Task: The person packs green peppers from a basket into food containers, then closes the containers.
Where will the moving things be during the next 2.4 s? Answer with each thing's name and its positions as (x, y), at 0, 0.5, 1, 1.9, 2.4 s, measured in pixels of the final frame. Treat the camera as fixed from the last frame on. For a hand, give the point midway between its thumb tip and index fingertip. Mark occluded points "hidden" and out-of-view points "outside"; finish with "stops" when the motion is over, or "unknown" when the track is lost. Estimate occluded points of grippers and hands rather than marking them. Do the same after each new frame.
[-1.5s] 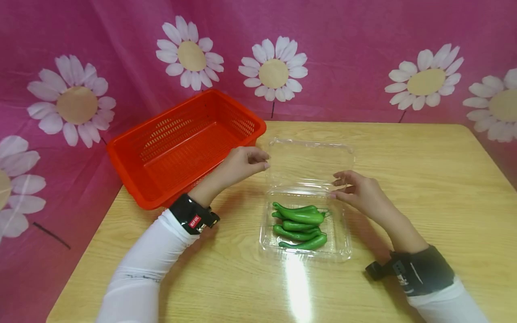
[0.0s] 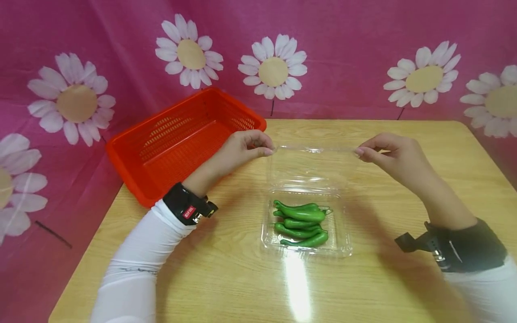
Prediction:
clear plastic clamshell container: (309, 200) (309, 217) (306, 214) (304, 206) (304, 201)
left hand: (274, 152) (269, 202) (268, 228) (269, 228) (272, 226)
right hand: (356, 154) (358, 209) (349, 231) (345, 223) (339, 227)

